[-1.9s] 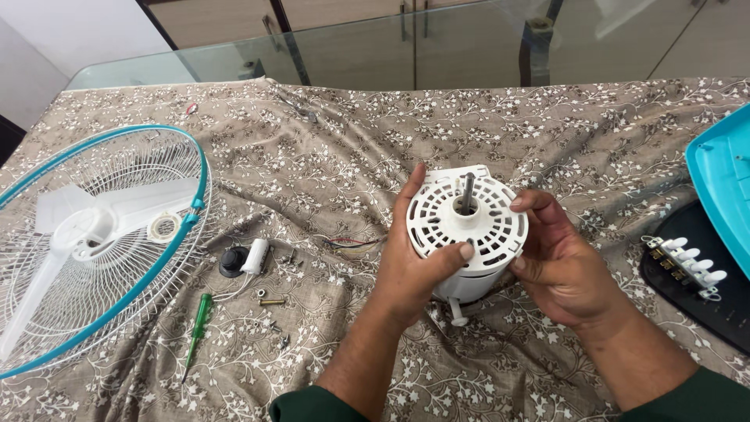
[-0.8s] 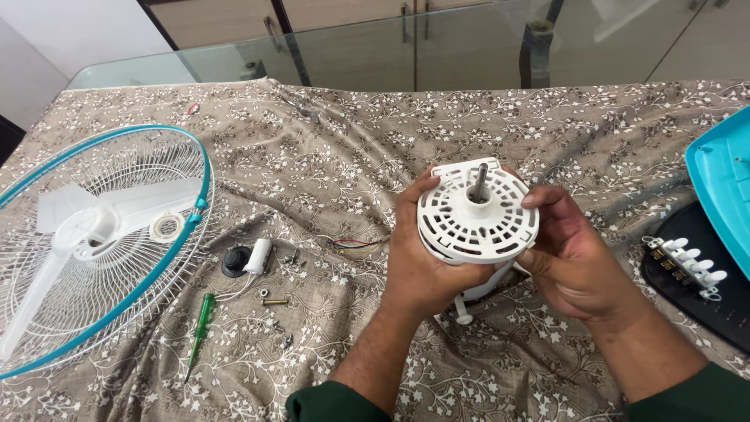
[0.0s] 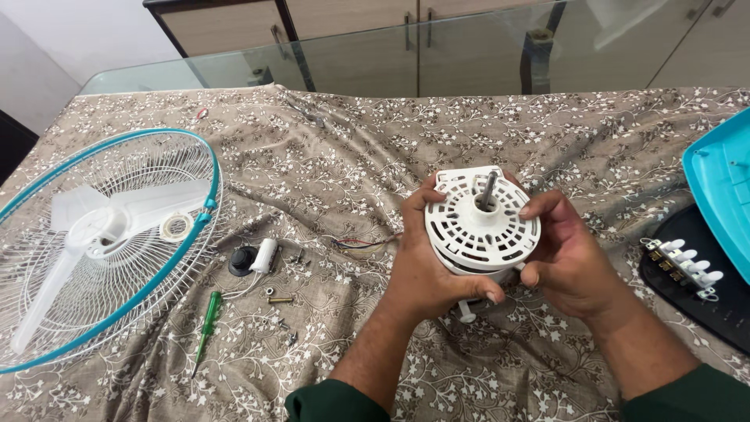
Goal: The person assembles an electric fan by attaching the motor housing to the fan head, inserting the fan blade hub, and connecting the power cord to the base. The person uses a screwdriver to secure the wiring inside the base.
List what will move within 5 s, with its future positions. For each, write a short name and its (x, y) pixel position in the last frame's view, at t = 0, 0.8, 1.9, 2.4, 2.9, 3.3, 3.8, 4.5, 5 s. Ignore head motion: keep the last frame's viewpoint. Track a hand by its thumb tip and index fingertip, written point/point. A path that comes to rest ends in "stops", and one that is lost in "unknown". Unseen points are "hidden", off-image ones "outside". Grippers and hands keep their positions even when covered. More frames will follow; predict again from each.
left hand: (502, 292)/(440, 189) (468, 272)/(444, 209) (479, 267)/(437, 219) (490, 278)/(457, 238) (522, 263)/(450, 233) (509, 265)/(440, 220) (501, 269)/(434, 196) (479, 247)/(439, 185) (514, 278)/(442, 194)
right hand: (530, 271)/(527, 214) (520, 281)/(532, 218) (513, 276)/(533, 230) (510, 258)/(528, 217) (484, 276)/(526, 220) (468, 273)/(501, 191) (492, 271)/(526, 215) (484, 277)/(514, 201) (473, 271)/(493, 209)

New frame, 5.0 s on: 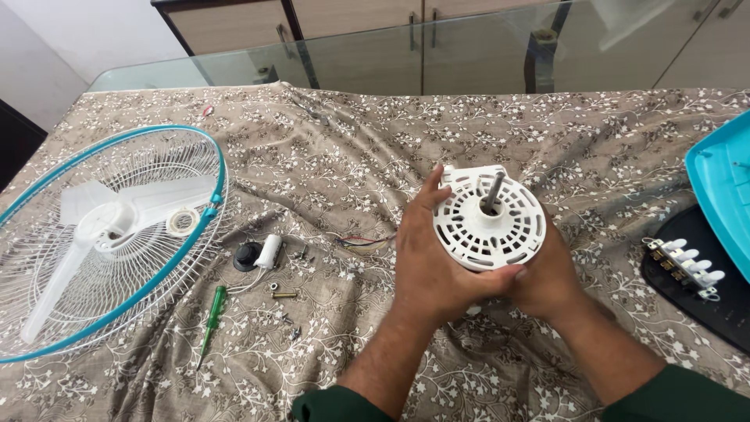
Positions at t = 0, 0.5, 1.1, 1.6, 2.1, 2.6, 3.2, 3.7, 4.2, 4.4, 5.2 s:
left hand: (514, 272)/(443, 189) (517, 267)/(442, 208) (501, 266)/(444, 212) (532, 264)/(440, 180) (510, 259)/(450, 190) (495, 277)/(418, 175) (513, 274)/(448, 189) (506, 270)/(451, 199) (503, 269)/(451, 204) (504, 271)/(450, 206) (463, 241)/(437, 187)
right hand: (474, 265)/(494, 205) (465, 259)/(506, 208) (464, 259)/(507, 200) (470, 255)/(504, 196) (478, 267)/(506, 193) (521, 272)/(543, 161) (492, 268)/(507, 172) (488, 270)/(513, 173) (526, 231)/(513, 172) (520, 232)/(512, 172) (526, 238)/(514, 179)

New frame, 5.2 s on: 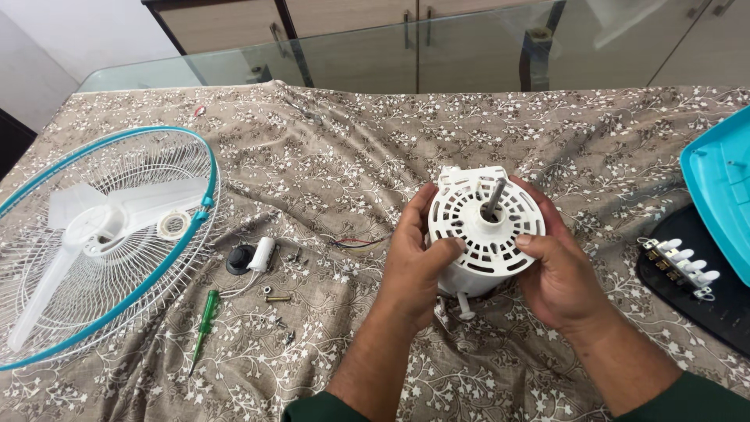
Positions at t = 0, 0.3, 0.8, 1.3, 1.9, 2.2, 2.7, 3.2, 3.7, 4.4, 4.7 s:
white fan motor housing: (483, 240) (481, 241) (482, 243) (486, 253) (491, 268) (501, 273) (502, 273) (499, 278) (506, 284) (516, 283) (520, 284)
round white vented motor cover: (486, 224) (486, 227) (487, 229) (492, 250) (500, 277) (515, 290) (518, 290) (514, 297) (520, 304) (528, 302) (532, 303)
left hand: (459, 246)/(432, 191) (460, 259)/(438, 195) (460, 256)/(440, 192) (454, 223)/(454, 206) (467, 249)/(463, 225) (486, 258)/(477, 231) (487, 258)/(478, 232) (484, 264)/(475, 237) (480, 253)/(485, 240) (479, 256)/(500, 233) (480, 253)/(507, 231)
right hand: (522, 243)/(510, 183) (522, 247)/(510, 185) (523, 251)/(512, 188) (528, 272)/(513, 205) (520, 228)/(502, 201) (495, 243)/(505, 242) (486, 243)/(513, 248) (484, 248)/(509, 256) (490, 249)/(515, 260) (501, 243)/(528, 261) (502, 246)/(519, 263)

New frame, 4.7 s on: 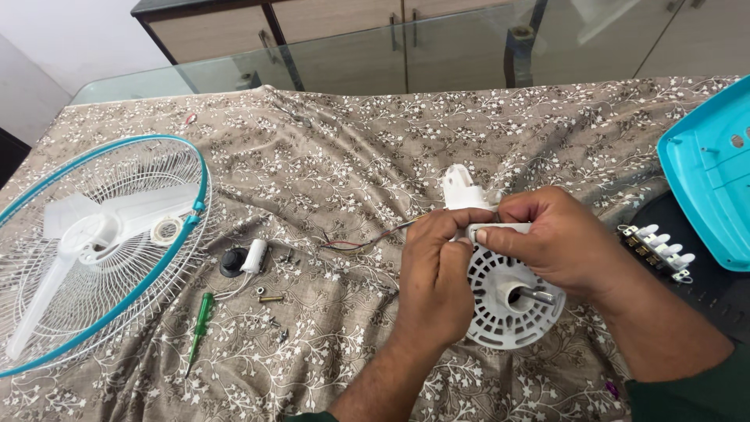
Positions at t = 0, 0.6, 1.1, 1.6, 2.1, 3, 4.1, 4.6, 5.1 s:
white fan motor housing: (500, 272) (482, 260) (484, 265) (472, 249) (462, 238) (456, 228) (395, 249) (371, 244) (365, 222)
round white vented motor cover: (512, 290) (486, 264) (489, 272) (476, 249) (466, 222) (457, 210) (352, 182) (343, 183) (342, 167)
bundle of multicolored wires: (360, 243) (360, 243) (360, 243) (360, 243) (360, 243) (360, 243) (486, 245) (504, 231) (532, 195)
left hand: (460, 242)/(485, 220) (444, 227)/(455, 208) (442, 239)/(457, 215) (427, 216)/(434, 193) (431, 231)/(417, 181) (480, 277)/(425, 208) (340, 272)/(392, 233) (327, 251)/(360, 234) (336, 215)/(349, 218)
right hand: (483, 236)/(500, 252) (517, 207)/(483, 199) (500, 212)/(489, 203) (529, 190)/(482, 187) (504, 210)/(478, 173) (493, 260)/(497, 211) (511, 240)/(462, 229) (536, 243)/(552, 237) (603, 222)/(627, 215)

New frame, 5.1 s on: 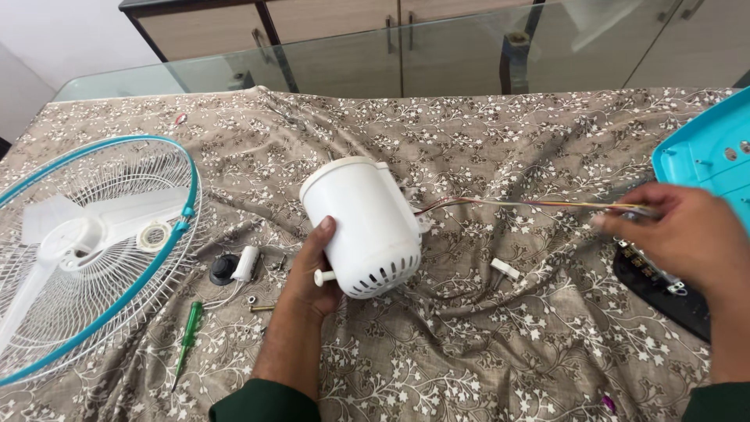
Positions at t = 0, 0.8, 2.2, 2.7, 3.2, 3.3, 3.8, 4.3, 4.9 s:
white fan motor housing: (362, 229) (399, 209) (376, 211) stops
round white vented motor cover: (340, 172) (392, 156) (365, 163) (366, 159) (363, 160) stops
bundle of multicolored wires: (533, 204) (522, 195) (555, 227) (558, 247) (553, 245) (552, 246) (538, 242) (534, 237) (548, 231)
left hand: (333, 222)/(346, 224) (372, 188)/(380, 207) (413, 267)/(366, 207) (414, 266)/(367, 208) (414, 266)/(363, 207) (414, 266)/(363, 207) (413, 265)/(365, 209) (407, 261)/(356, 213) (404, 259)/(355, 214)
right hand: (602, 230)/(625, 223) (546, 237)/(569, 219) (444, 219)/(447, 208) (454, 241)/(449, 234) (442, 233)/(453, 226) (443, 227)/(459, 193) (435, 242)/(425, 200) (418, 198)/(411, 178) (428, 210)/(421, 199)

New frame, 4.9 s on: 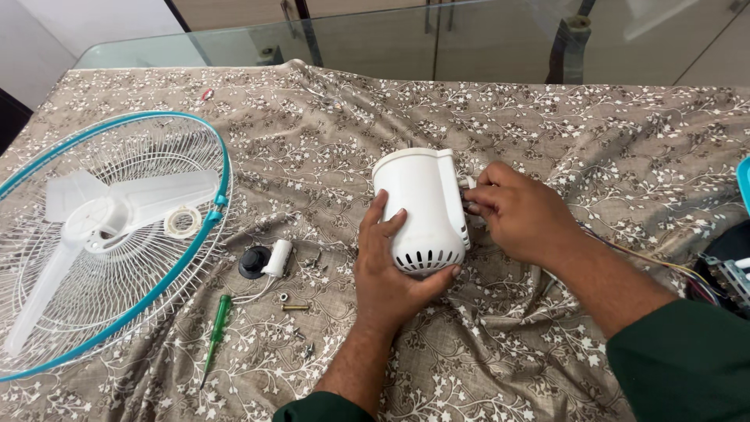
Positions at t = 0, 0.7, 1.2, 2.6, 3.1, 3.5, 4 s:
round white vented motor cover: (411, 156) (409, 157) (409, 155) (416, 154) (417, 156) (423, 157) (427, 160)
bundle of multicolored wires: (621, 249) (605, 259) (609, 259) (615, 263) (646, 273) (573, 240) (547, 258)
right hand: (480, 215)/(472, 201) (466, 203)/(466, 193) (470, 208)/(470, 198) (489, 240)/(494, 233) (527, 243)/(528, 235) (615, 259)/(622, 256) (616, 311)/(594, 306)

